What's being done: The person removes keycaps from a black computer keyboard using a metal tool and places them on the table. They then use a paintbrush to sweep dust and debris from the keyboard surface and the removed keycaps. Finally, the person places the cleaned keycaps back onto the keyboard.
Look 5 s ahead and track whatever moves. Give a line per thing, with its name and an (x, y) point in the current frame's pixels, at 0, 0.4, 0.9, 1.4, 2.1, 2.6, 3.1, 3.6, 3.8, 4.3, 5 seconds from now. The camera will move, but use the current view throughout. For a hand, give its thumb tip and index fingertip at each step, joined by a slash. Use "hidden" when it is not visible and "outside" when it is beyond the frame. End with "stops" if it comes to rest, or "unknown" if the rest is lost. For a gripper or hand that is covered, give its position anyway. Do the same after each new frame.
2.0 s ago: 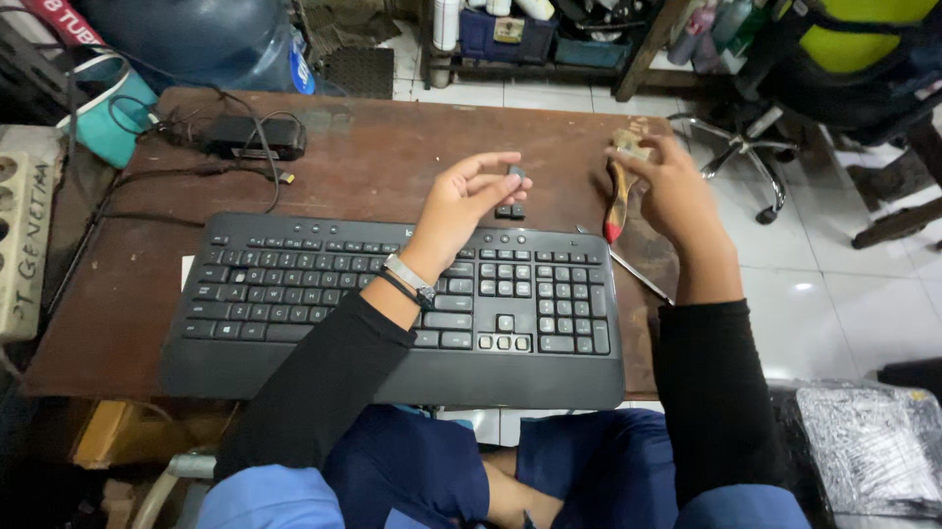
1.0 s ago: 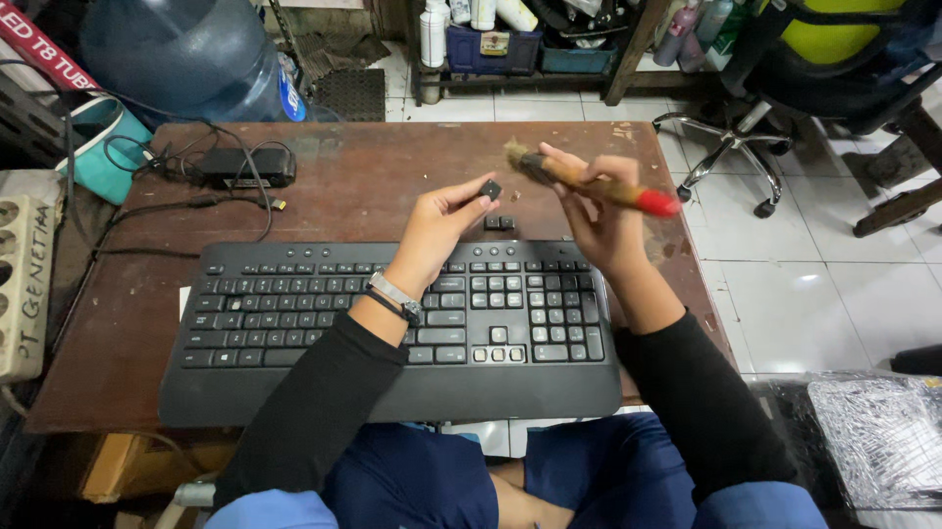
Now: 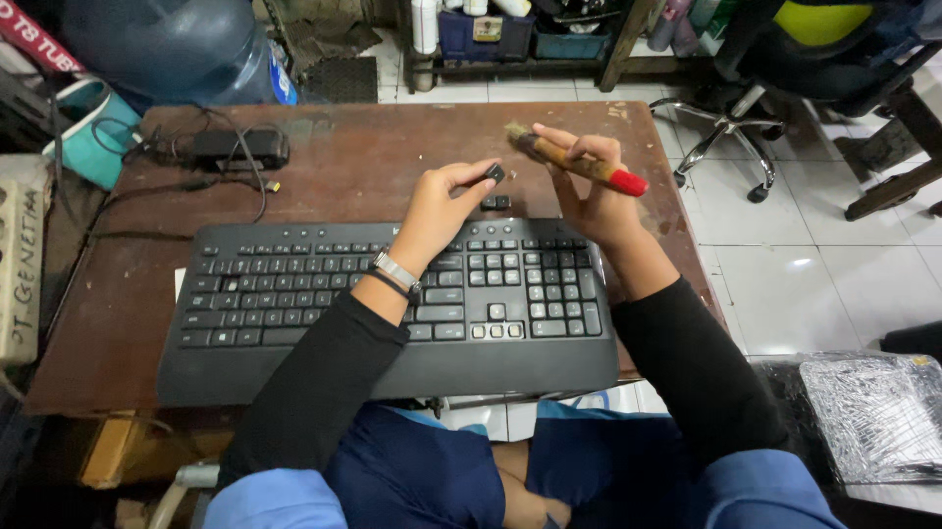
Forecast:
paintbrush with red-tipped wooden handle: (574, 159) (580, 161) (573, 172) (574, 169) (569, 160) (575, 168) (587, 171) (579, 168) (590, 170) (590, 162) (591, 176)
small black keycap: (495, 173) (492, 170) (489, 174) (490, 178) (485, 178) (481, 190) (488, 183) (485, 192) stops
left hand: (494, 182)/(500, 157) (490, 180)/(499, 157) (496, 185)/(494, 162) (497, 188)/(494, 167) (492, 195)/(488, 171) (497, 205)/(493, 175) (502, 201)/(498, 174) (507, 203)/(508, 180) (498, 201)/(505, 171) (502, 194)/(501, 170) (505, 196)/(502, 174)
right hand: (551, 160)/(574, 156) (559, 165)/(571, 159) (539, 183)/(558, 159) (542, 178)/(559, 145) (531, 174)/(545, 147) (540, 167)/(540, 153) (549, 164)/(547, 153) (545, 160)/(546, 158) (554, 160)/(549, 158) (553, 153)/(553, 153) (551, 169)/(548, 162)

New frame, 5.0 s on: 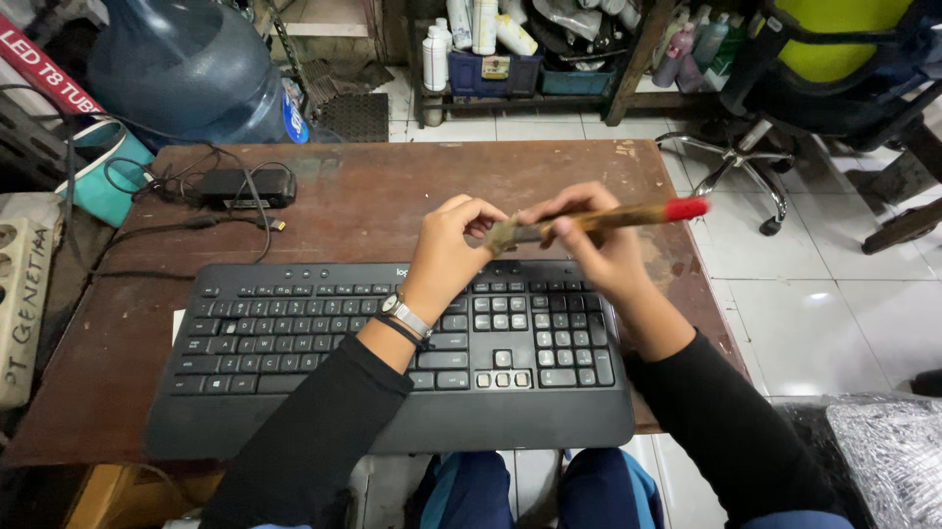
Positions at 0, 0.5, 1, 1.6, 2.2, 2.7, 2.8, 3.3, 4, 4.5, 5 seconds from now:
paintbrush with red-tipped wooden handle: (595, 222) (602, 188) (581, 211) (597, 226) (597, 226) (597, 226) (597, 226) (597, 226) (597, 226) (597, 226) (590, 197)
small black keycap: (484, 232) (497, 232) (519, 255) (526, 290) (512, 376) (513, 376) (515, 378) hidden hidden (524, 379) (524, 379)
small black keycap: (507, 244) (507, 244) (507, 244) (507, 244) (507, 244) (507, 244) (507, 244) (507, 244) hidden hidden (519, 212)
left hand: (507, 240)/(504, 218) (506, 247)/(499, 225) (525, 270)/(532, 234) (513, 292)/(521, 219) (511, 296)/(500, 262) (511, 296)/(500, 260) (511, 298)/(500, 261) (510, 294)/(502, 261) (502, 266)/(513, 232) (526, 251)/(527, 229) (527, 222)/(527, 203)
right hand: (553, 217)/(550, 209) (570, 187)/(580, 167) (582, 212)/(586, 198) (531, 301)/(535, 281) (524, 389)/(527, 377) (531, 387)/(529, 376) (532, 387)/(531, 375) (521, 384)/(523, 377) (507, 429)/(511, 379) (620, 277)/(616, 251) (606, 203)/(612, 207)

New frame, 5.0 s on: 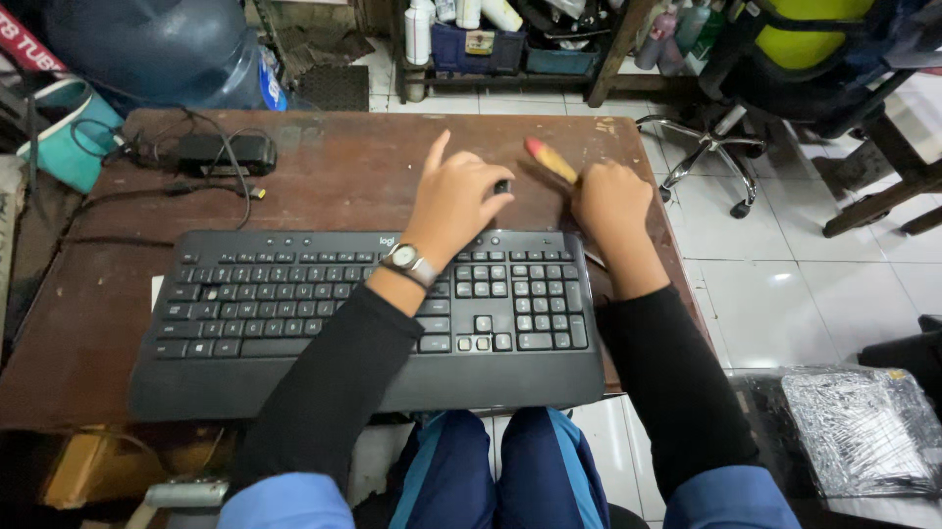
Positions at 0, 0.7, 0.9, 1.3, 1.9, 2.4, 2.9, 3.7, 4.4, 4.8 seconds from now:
paintbrush with red-tipped wooden handle: (571, 176) (610, 169) (565, 205) (568, 195) (595, 183) (573, 198) (579, 177) (587, 179) (590, 171) (582, 177)
small black keycap: (502, 187) (479, 183) (480, 183) (481, 184) (482, 185) (479, 187) stops
left hand: (510, 197)/(511, 178) (486, 191)/(487, 168) (487, 213)/(494, 175) (484, 203)/(491, 175) (484, 195)/(491, 174) (493, 202)/(494, 179) (482, 198)/(483, 178) (482, 198)/(490, 159) (487, 199)/(477, 182) (499, 205)/(491, 173)
right hand: (586, 182)/(591, 186) (581, 165)/(598, 156) (520, 210)/(546, 191) (536, 198)/(555, 181) (569, 184)/(584, 170) (541, 199)/(562, 183) (553, 177)/(571, 169) (561, 182)/(574, 167) (563, 171)/(575, 162) (555, 179)/(569, 170)

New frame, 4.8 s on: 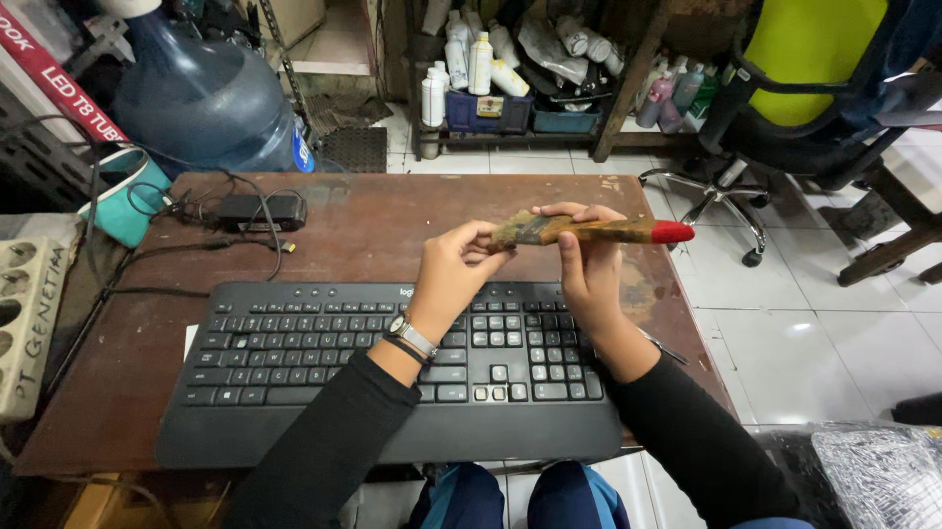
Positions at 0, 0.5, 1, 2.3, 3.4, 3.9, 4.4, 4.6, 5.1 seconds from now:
paintbrush with red-tipped wooden handle: (589, 231) (596, 241) (583, 235) (557, 250) (604, 212) (596, 223) (608, 214) (590, 223) (607, 229)
small black keycap: (487, 240) hidden hidden hidden (503, 238) (497, 241) (491, 230) (495, 239) (506, 245)
left hand: (511, 256)/(503, 227) (496, 245)/(494, 227) (495, 247)/(494, 233) (492, 254)/(489, 238) (507, 251)/(499, 230) (501, 254)/(504, 230) (498, 243)/(502, 218) (499, 253)/(507, 226) (514, 259)/(518, 233)
right hand: (563, 233)/(576, 224) (565, 243)/(580, 230) (559, 237)/(572, 225) (525, 252)/(545, 239) (584, 212)/(597, 204) (573, 225)/(585, 213) (587, 217)/(595, 206) (566, 228)/(576, 216) (576, 229)/(588, 221)

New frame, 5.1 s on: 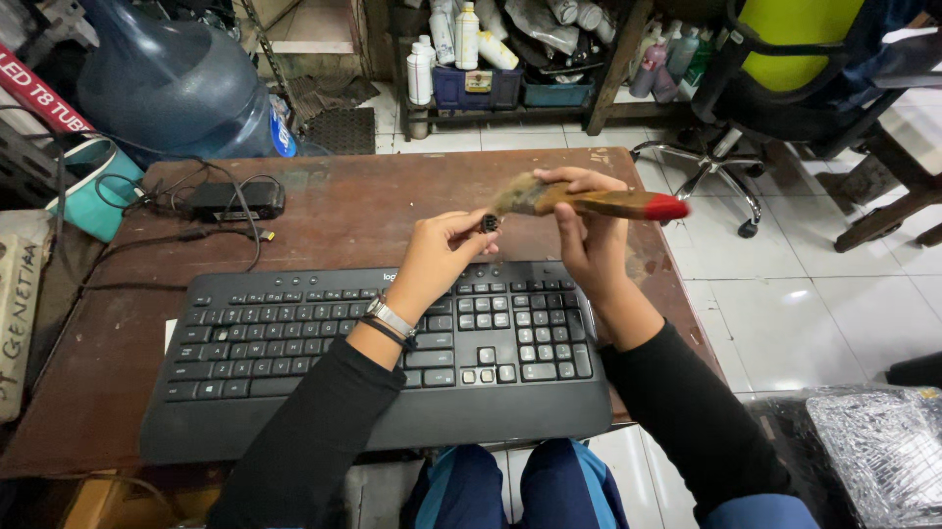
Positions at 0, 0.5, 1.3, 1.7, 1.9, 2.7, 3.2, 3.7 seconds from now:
paintbrush with red-tipped wooden handle: (589, 201) (575, 200) (569, 212) (584, 232) stops
small black keycap: (489, 223) (482, 228) (482, 236) (487, 247) (497, 260) (490, 374) (486, 373) hidden
left hand: (498, 237)/(501, 210) (486, 241)/(494, 218) (484, 250)/(489, 228) (483, 260)/(491, 237) (481, 272)/(492, 251) (482, 387)/(481, 374) (480, 382)/(478, 383) (473, 393)/(474, 394)
right hand: (557, 203)/(569, 194) (551, 207)/(556, 193) (535, 209)/(535, 183) (495, 256)/(496, 238) (510, 271)/(509, 256) (500, 384)/(504, 375) (499, 371)/(501, 379) (494, 367)/(497, 383)

